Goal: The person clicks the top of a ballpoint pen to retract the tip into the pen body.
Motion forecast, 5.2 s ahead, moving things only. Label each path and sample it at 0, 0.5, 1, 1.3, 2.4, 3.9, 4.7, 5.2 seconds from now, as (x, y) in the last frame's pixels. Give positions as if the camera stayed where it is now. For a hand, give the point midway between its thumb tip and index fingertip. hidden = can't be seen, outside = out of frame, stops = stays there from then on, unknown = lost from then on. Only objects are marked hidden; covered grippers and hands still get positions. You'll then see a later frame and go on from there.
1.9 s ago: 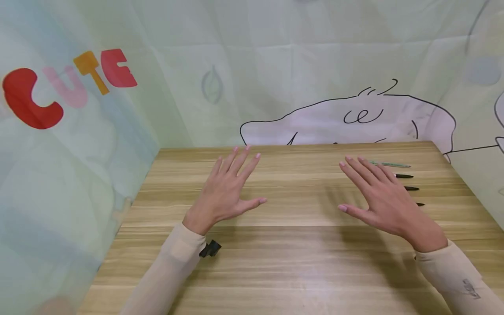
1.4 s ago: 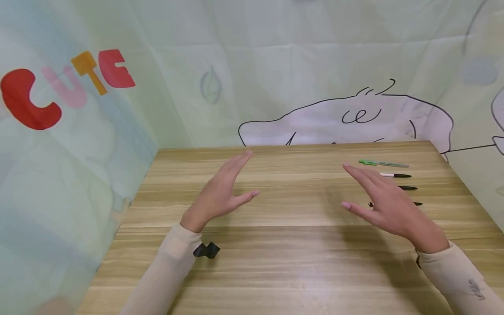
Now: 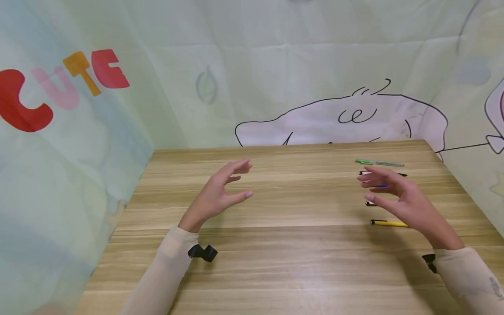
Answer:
green ballpoint pen: (380, 163) (380, 163) (380, 163) (380, 163) (380, 163) (378, 162) (382, 151) (378, 153)
right hand: (353, 181) (363, 177) (366, 172) (369, 168) (368, 160) (367, 162) (369, 152) (366, 153)

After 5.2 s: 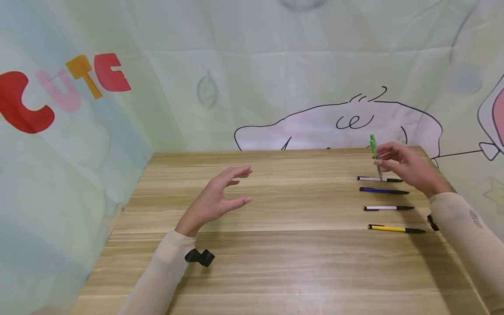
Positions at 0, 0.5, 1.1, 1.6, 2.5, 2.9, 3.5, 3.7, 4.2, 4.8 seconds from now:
green ballpoint pen: (376, 157) (365, 162) (354, 168) (349, 171) (332, 176) (323, 177) (315, 177) stops
left hand: (243, 184) (245, 183) (249, 182) (252, 181) (260, 174) (272, 170) (287, 169) (293, 169) (303, 166) (307, 170)
right hand: (364, 158) (352, 163) (343, 170) (337, 171) (320, 177) (312, 179) (304, 179) stops

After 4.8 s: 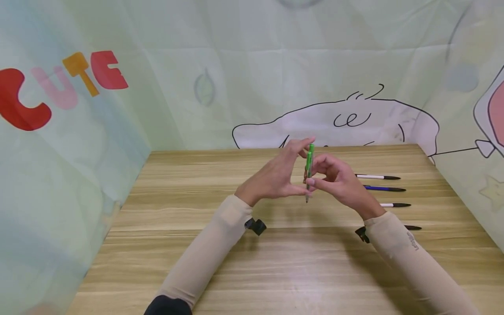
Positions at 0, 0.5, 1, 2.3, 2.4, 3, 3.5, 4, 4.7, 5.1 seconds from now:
green ballpoint pen: (309, 173) (308, 174) (308, 174) (309, 173) (309, 173) (306, 171) (306, 172) (312, 171) (326, 170) (338, 166)
left hand: (303, 168) (301, 170) (301, 171) (301, 170) (301, 170) (299, 167) (291, 164) (277, 166) (257, 174) (247, 182)
right hand: (299, 176) (298, 176) (298, 176) (299, 173) (299, 174) (296, 172) (296, 174) (302, 174) (315, 172) (328, 168)

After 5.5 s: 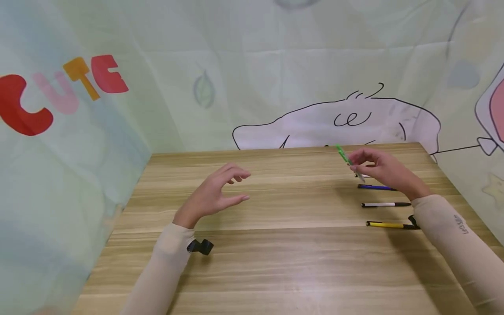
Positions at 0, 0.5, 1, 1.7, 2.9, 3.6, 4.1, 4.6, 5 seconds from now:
green ballpoint pen: (350, 164) (363, 162) (370, 161) (371, 164) stops
white pen with black grip: (362, 176) (362, 176) (362, 176) (362, 176) (362, 176) (362, 176) (362, 176) (377, 176) (377, 175)
left hand: (240, 187) (234, 190) (230, 191) stops
right hand: (338, 165) (350, 163) (357, 163) (361, 165) (359, 165) (364, 170) (363, 175) stops

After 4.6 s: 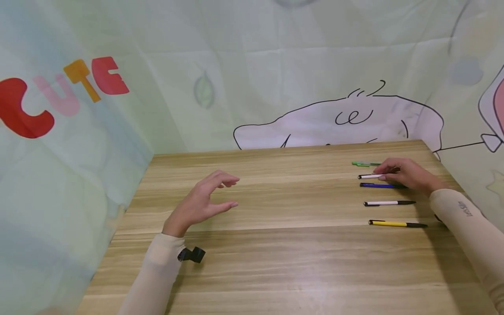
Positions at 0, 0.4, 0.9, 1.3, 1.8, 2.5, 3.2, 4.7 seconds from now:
white pen with black grip: (379, 175) (379, 174) (383, 171) (385, 167) (383, 163) (376, 162) (363, 162) (331, 171)
left hand: (230, 193) (229, 194) (230, 193) (231, 194) (233, 192) (240, 191) (246, 187) (264, 176)
right hand: (365, 175) (365, 174) (368, 170) (369, 167) (368, 163) (364, 162) (351, 163) (320, 173)

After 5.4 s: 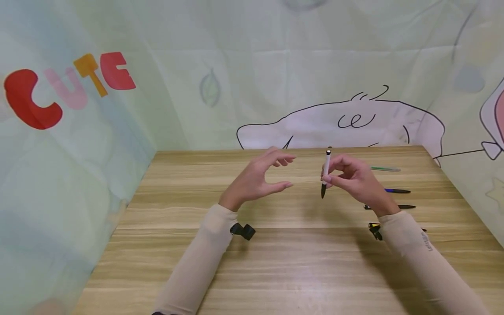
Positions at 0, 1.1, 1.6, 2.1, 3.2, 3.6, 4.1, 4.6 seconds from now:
white pen with black grip: (326, 172) (321, 172) (321, 172) (320, 172) (318, 169) (317, 169) (324, 168) (335, 168)
left hand: (284, 171) (307, 167) (311, 166) (311, 167) (310, 165) (305, 163) (287, 167) (264, 172)
right hand: (315, 175) (310, 173) (310, 173) (309, 172) (307, 169) (307, 170) (313, 170) (324, 171)

